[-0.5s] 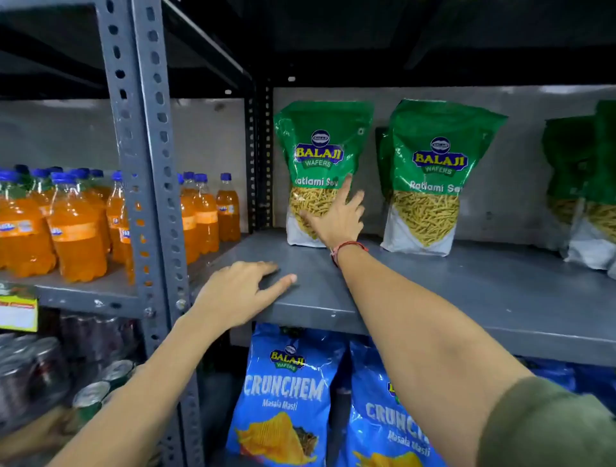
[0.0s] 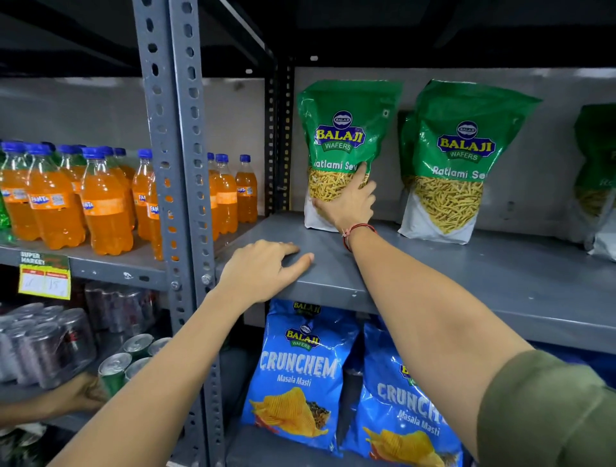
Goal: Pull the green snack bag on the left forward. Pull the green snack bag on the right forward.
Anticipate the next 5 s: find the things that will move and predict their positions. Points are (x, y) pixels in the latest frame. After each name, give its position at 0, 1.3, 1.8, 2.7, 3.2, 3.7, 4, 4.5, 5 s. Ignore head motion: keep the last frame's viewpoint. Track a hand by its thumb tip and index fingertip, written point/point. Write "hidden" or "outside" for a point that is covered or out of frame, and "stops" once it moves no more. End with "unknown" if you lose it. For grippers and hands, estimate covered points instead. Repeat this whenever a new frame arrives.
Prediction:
green Balaji Ratlami Sev snack bag: (460, 161) (460, 161) (460, 161) (460, 161) (463, 160) (463, 161) (465, 160) (495, 160) (549, 160)
left hand: (311, 254)/(299, 250) (290, 264)/(270, 265) (292, 267)/(272, 261) (446, 283)/(411, 284) (441, 280)/(409, 287) (442, 280)/(410, 286) (443, 280)/(408, 284) (459, 293)/(409, 283) (472, 325)/(410, 288)
right hand: (310, 196)/(364, 166) (300, 224)/(368, 168) (297, 228)/(369, 169) (425, 211)/(485, 185) (421, 209)/(489, 176) (419, 198)/(492, 173) (424, 201)/(489, 175) (442, 212)/(528, 179) (473, 237)/(596, 183)

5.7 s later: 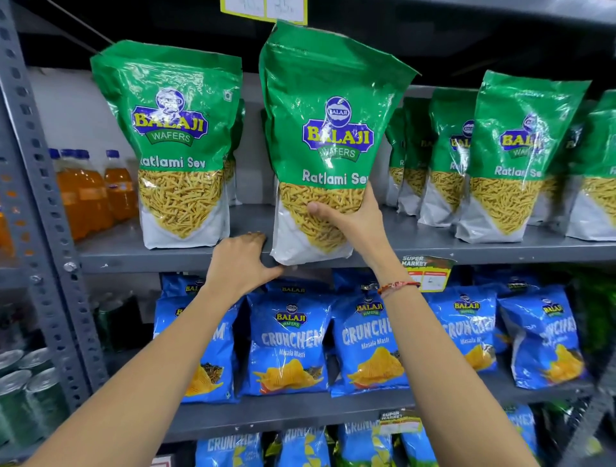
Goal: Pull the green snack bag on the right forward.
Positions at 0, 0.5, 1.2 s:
left hand: (294, 267)/(260, 253) (296, 263)/(264, 238) (298, 264)/(265, 243)
right hand: (307, 207)/(342, 178) (302, 190)/(341, 173) (302, 190)/(340, 174)

